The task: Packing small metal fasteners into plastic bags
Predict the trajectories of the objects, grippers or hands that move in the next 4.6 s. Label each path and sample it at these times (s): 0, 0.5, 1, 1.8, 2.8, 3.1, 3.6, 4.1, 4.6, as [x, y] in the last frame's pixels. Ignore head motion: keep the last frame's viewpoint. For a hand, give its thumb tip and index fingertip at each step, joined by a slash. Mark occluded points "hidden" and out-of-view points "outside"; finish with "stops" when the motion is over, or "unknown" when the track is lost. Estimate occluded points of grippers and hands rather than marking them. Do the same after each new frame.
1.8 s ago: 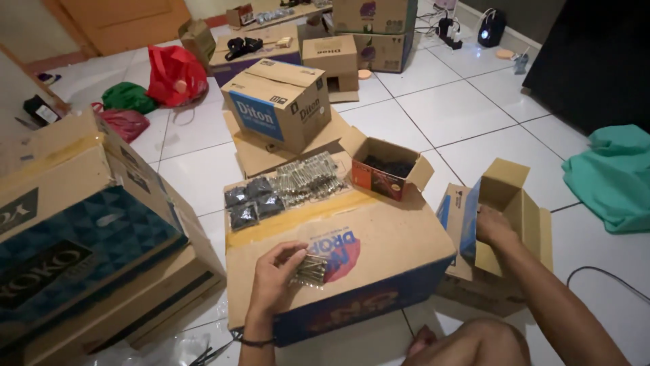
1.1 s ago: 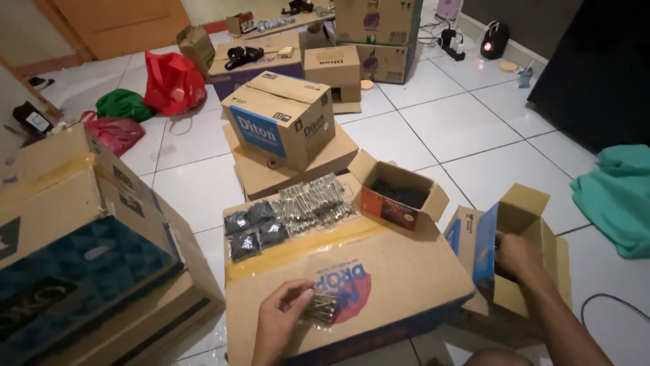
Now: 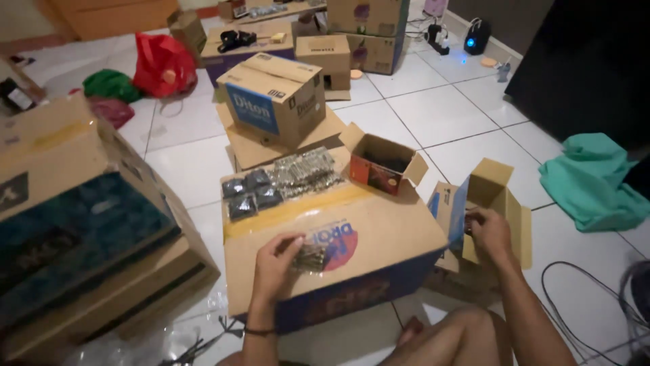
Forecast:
small metal bolt: [468, 217] [469, 214] [483, 200] [332, 190] [315, 191] [312, 204] [322, 192] [314, 205] [319, 212]
right hand: [472, 219]/[464, 215] [473, 220]/[472, 209] [484, 207]/[484, 199] [332, 184]/[333, 178] [317, 200]/[314, 198] [316, 217]/[311, 212] [322, 199]/[318, 196] [317, 213]/[314, 211] [325, 224]/[320, 218]

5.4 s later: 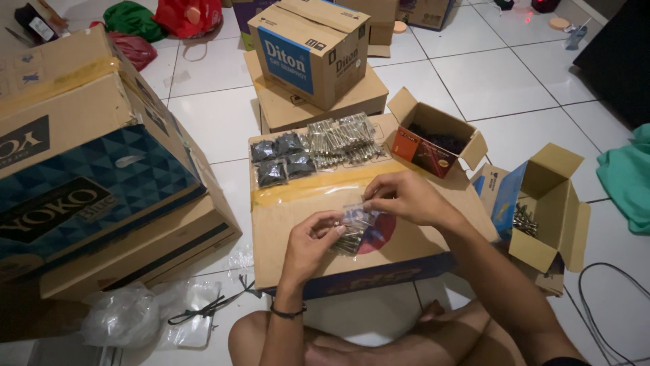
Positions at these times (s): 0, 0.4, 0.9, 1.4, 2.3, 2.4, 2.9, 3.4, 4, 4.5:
left hand: [345, 229]/[341, 211] [345, 228]/[339, 211] [344, 229]/[337, 211] [338, 221]/[331, 204] [340, 234]/[333, 202] [340, 233]/[333, 202] [344, 227]/[339, 211] [344, 220]/[337, 205] [341, 211]/[337, 204] [346, 222]/[335, 207]
right hand: [368, 206]/[363, 196] [359, 197]/[352, 197] [365, 220]/[361, 214] [356, 233]/[350, 209] [356, 234]/[350, 225] [356, 234]/[348, 225] [356, 224]/[352, 217] [357, 217]/[354, 214] [359, 217]/[358, 205] [358, 229]/[357, 211]

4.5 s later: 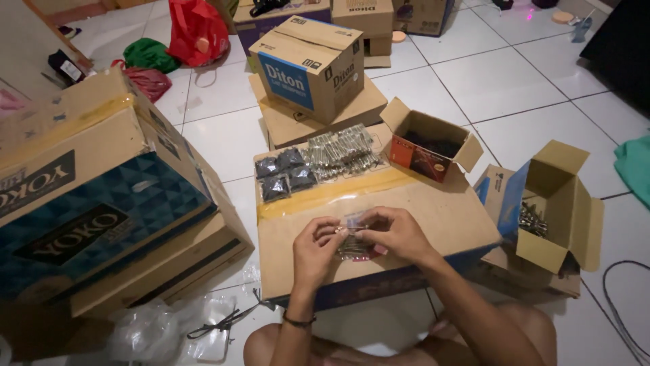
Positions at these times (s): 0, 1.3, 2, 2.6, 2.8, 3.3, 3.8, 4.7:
left hand: [346, 232]/[336, 218] [350, 240]/[341, 220] [357, 236]/[341, 220] [358, 240]/[350, 226] [353, 237]/[342, 217] [358, 238]/[347, 218] [355, 235]/[351, 229] [357, 234]/[350, 224]
right hand: [358, 239]/[356, 221] [363, 244]/[357, 222] [365, 246]/[366, 230] [364, 241]/[367, 234] [367, 235]/[360, 227] [366, 237]/[365, 234] [368, 236]/[370, 233] [371, 231]/[365, 224]

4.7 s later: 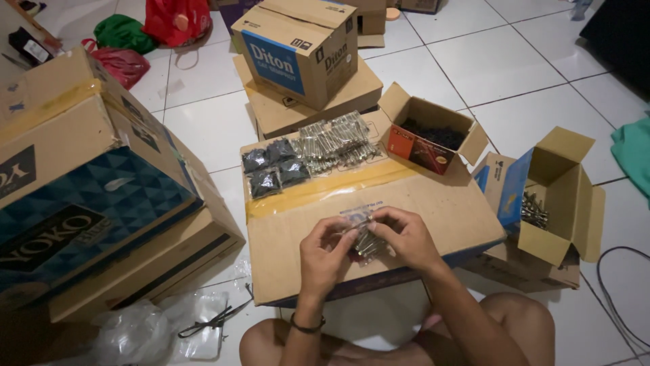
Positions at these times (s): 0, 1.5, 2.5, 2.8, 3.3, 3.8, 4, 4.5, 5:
clear plastic bag of metal bolts: [366, 238] [360, 239] [348, 238] [348, 239] [350, 244] [350, 243] stops
small metal bolt: hidden hidden hidden hidden hidden hidden hidden [455, 194] [363, 212]
left hand: [357, 232]/[349, 220] [354, 233]/[347, 220] [344, 230]/[341, 217] [337, 232]/[339, 220] [337, 234]/[343, 223] [341, 235]/[345, 223] [343, 236]/[346, 223] [347, 240]/[349, 226] [348, 239]/[348, 221]
right hand: [372, 227]/[365, 220] [369, 231]/[368, 214] [420, 227]/[421, 211] [536, 204]/[527, 193] [510, 208]/[515, 193] [520, 207]/[526, 207] [534, 207]/[536, 206] [459, 192]/[459, 175] [369, 210]/[371, 192]

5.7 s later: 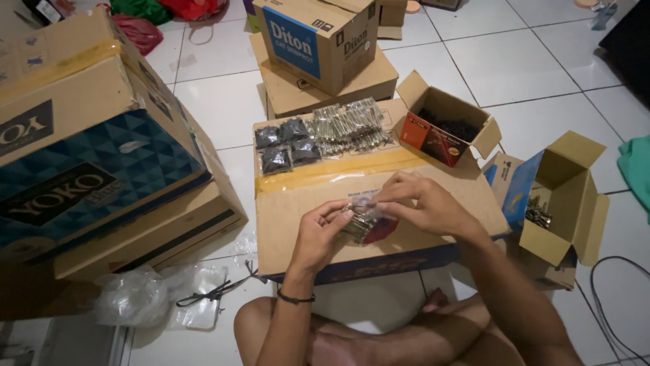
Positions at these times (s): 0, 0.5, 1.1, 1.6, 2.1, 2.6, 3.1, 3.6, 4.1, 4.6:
small metal bolt: hidden hidden hidden hidden [557, 193] [407, 167] [381, 169] [378, 176] [369, 192] hidden
left hand: [354, 213]/[355, 199] [355, 214]/[355, 201] [343, 210]/[346, 198] [341, 208]/[348, 198] [339, 209]/[347, 199] [349, 212]/[350, 198] [350, 211]/[351, 197] [351, 212]/[352, 198] [351, 211]/[352, 197] [343, 206]/[341, 193]
right hand: [379, 207]/[370, 205] [380, 212]/[375, 212] [564, 196]/[559, 184] [536, 200]/[533, 201] [562, 203]/[558, 195] [407, 175]/[409, 166] [382, 179]/[381, 173] [382, 184]/[379, 179] [371, 193]/[368, 192] [362, 203]/[361, 189]

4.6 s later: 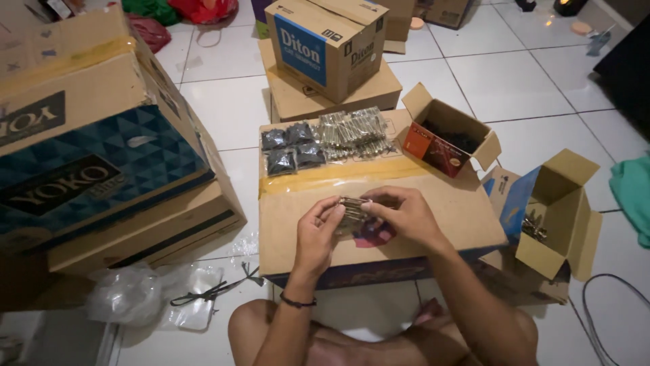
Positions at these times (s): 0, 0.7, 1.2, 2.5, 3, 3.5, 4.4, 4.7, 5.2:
clear plastic bag of metal bolts: [352, 216] [365, 223] [363, 218] [363, 158] stops
left hand: [345, 209]/[343, 196] [355, 211]/[359, 204] [349, 212]/[352, 191] [392, 297]/[412, 260] unknown
right hand: [364, 206]/[363, 193] [375, 211]/[370, 202] [371, 211]/[368, 197] [371, 288]/[357, 221] unknown

